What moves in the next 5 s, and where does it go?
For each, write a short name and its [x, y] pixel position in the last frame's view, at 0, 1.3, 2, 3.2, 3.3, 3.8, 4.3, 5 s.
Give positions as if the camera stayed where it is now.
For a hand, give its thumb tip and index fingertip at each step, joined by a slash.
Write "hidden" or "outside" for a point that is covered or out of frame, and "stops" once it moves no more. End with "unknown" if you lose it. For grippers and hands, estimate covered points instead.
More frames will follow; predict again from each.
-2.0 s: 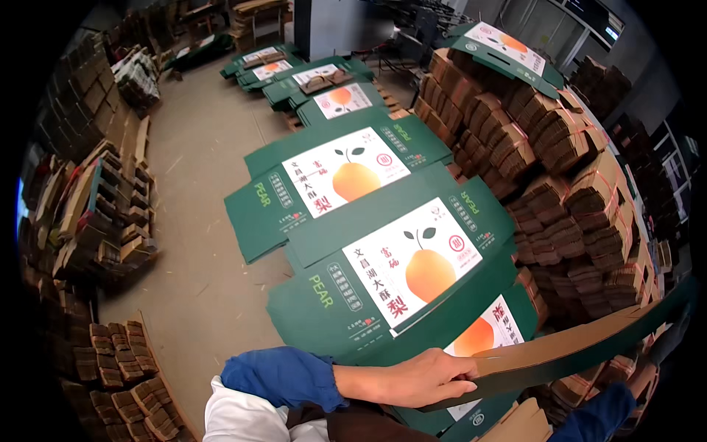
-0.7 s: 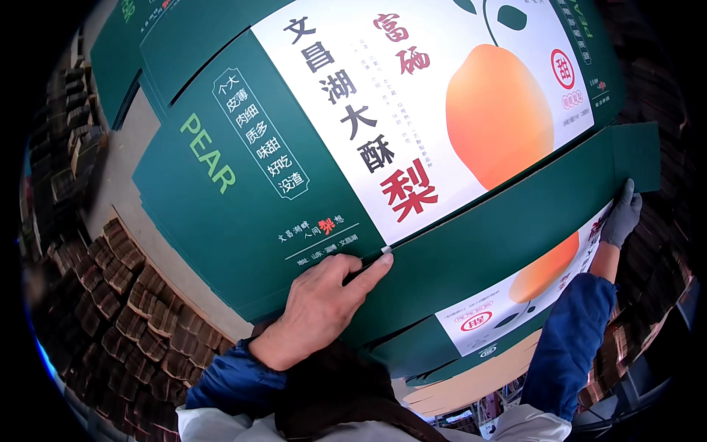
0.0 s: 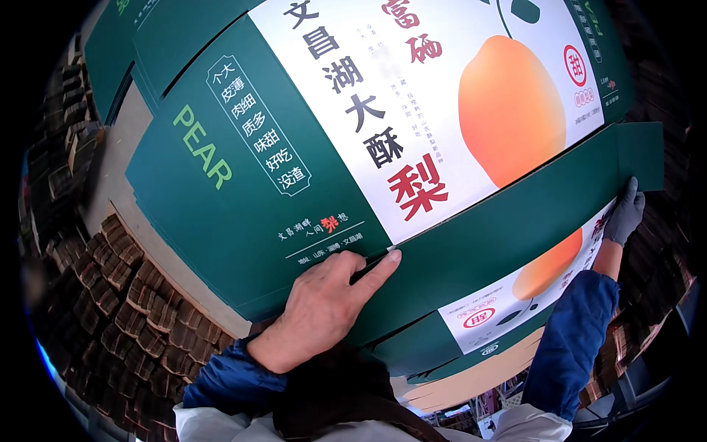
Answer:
green pear-print carton sheet with rounded flaps: [544, 269] [532, 261] [530, 259] [525, 275] [522, 275] [548, 265] stops
left hand: [357, 286]/[395, 257] [359, 283]/[386, 257] [355, 282]/[384, 255] [365, 287]/[384, 258] [368, 283]/[388, 256] [385, 266]/[400, 240] [111, 48]/[92, 38] [121, 30]/[115, 26]
right hand: [634, 178]/[625, 186] [620, 180]/[615, 194] [614, 175]/[610, 189] [583, 90]/[603, 86] [577, 88]/[599, 83] [406, 151]/[447, 109] [405, 178]/[450, 136] [414, 186]/[466, 162]

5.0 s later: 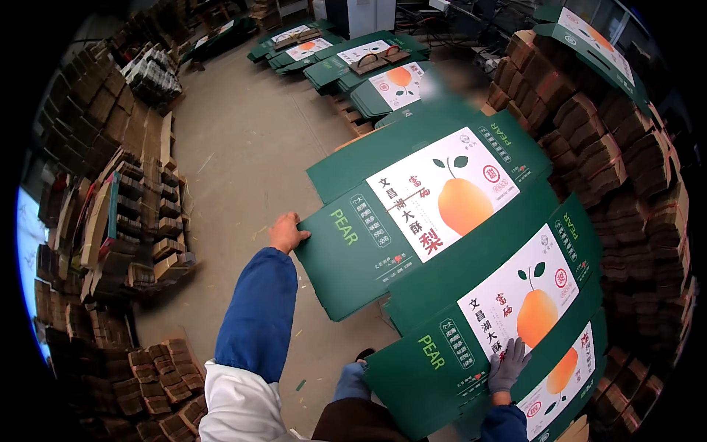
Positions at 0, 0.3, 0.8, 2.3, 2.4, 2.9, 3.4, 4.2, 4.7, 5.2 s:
green PEAR carton sheet with square flaps: [447, 199] [447, 198] [448, 169] [508, 288] [524, 302] [529, 319] stops
green pear-print carton sheet with rounded flaps: [583, 436] [583, 436] [583, 436] [583, 436] [583, 436] outside outside [609, 434] [555, 386] [561, 383]
left hand: [307, 234]/[296, 223] [304, 225]/[293, 219] [275, 121]/[268, 124] [366, 340]/[358, 320] [408, 381]/[409, 363] outside outside unknown
right hand: [495, 358]/[514, 342] [493, 358]/[512, 343] [403, 292]/[392, 291] [497, 418]/[497, 414] outside/[502, 439] outside outside unknown

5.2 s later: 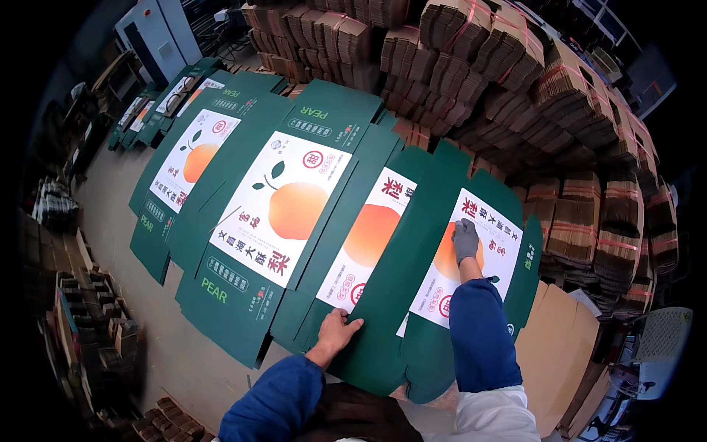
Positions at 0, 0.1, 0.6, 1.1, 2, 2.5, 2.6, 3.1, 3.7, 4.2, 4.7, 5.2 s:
green pear-print carton sheet with rounded flaps: [447, 256] [444, 253] [470, 239] [484, 221] [464, 255] [389, 302] [373, 304] [392, 297] [410, 278] [415, 246] [417, 239] [415, 240]
left hand: [360, 321]/[344, 316] [359, 318]/[346, 319] [399, 341]/[390, 336] [443, 300]/[429, 298] [346, 342]/[338, 338] [289, 365]/[286, 365] [281, 368]/[277, 367] [274, 385]/[270, 382] [281, 353]/[273, 338] [295, 323]/[287, 301] stops
right hand: [458, 221]/[461, 221] [457, 221]/[456, 219] [526, 194]/[513, 192] [354, 307]/[357, 279] [342, 415]/[337, 404] unknown

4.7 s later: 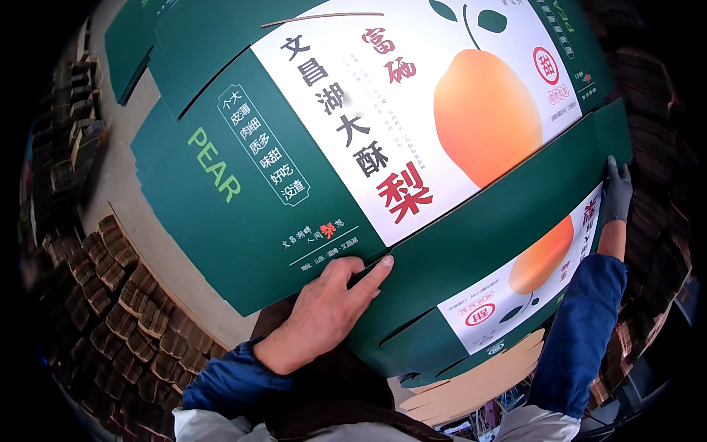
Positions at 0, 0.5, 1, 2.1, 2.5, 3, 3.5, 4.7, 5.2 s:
green pear-print carton sheet with rounded flaps: [540, 256] [538, 256] [526, 252] [521, 256] [521, 254] [513, 248] [502, 243] [505, 257] [532, 252]
left hand: [370, 297]/[387, 261] [370, 298]/[388, 258] [362, 298]/[377, 261] [361, 291]/[378, 255] [360, 291]/[377, 255] [360, 288]/[376, 252] [356, 286]/[368, 248] [359, 288]/[375, 256] [367, 278]/[377, 249]
right hand: [611, 157]/[612, 152] [607, 153]/[608, 149] [598, 155]/[605, 150] [593, 164]/[605, 164] [590, 162]/[600, 161] [584, 156]/[597, 161] [584, 155]/[595, 163] [553, 85]/[573, 75] [382, 173]/[420, 129]

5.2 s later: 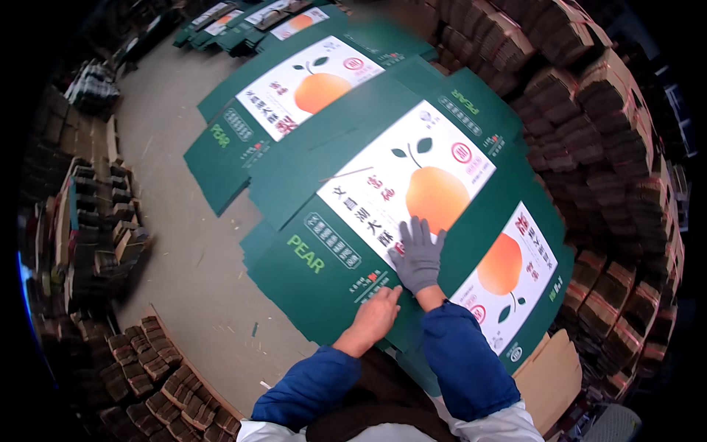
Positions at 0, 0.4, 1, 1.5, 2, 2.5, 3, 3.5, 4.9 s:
green PEAR carton sheet with square flaps: [310, 88] [311, 100] [321, 102] [321, 101] [320, 99] [315, 94] [294, 43] [416, 183] [437, 210]
green pear-print carton sheet with rounded flaps: [549, 378] [549, 378] [549, 378] [549, 378] [549, 378] [549, 378] [549, 378] [549, 378] [519, 399]
left hand: [397, 308]/[399, 290] [213, 193]/[192, 196] [200, 165]/[190, 174] [198, 174]/[194, 177] [190, 164]/[192, 170] [187, 127]/[194, 131] [125, 105]/[136, 98] [274, 330]/[273, 305] [460, 415]/[475, 409]
right hand: [392, 250]/[405, 223] [393, 265]/[407, 238] [405, 263]/[419, 238] [406, 263]/[421, 239] [405, 260]/[419, 237] [403, 258]/[417, 234] [315, 79]/[313, 77] [433, 261]/[436, 256] outside

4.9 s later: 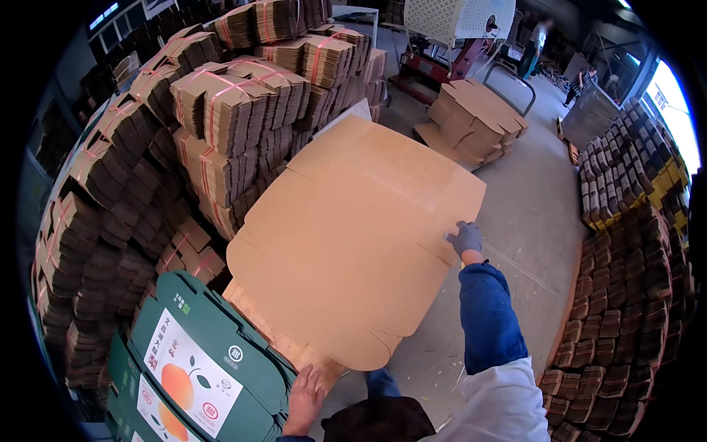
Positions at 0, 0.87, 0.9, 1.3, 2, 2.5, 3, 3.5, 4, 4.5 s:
green pear-print carton sheet with rounded flaps: [353, 238] [190, 434] outside hidden outside [159, 441] [177, 428] [175, 404] [179, 401] [180, 401]
left hand: [327, 389]/[319, 371] [309, 359]/[303, 344] [295, 365]/[291, 349] outside outside outside outside outside stops
right hand: [446, 236]/[459, 227] [468, 199]/[467, 183] [445, 251]/[446, 211] unknown

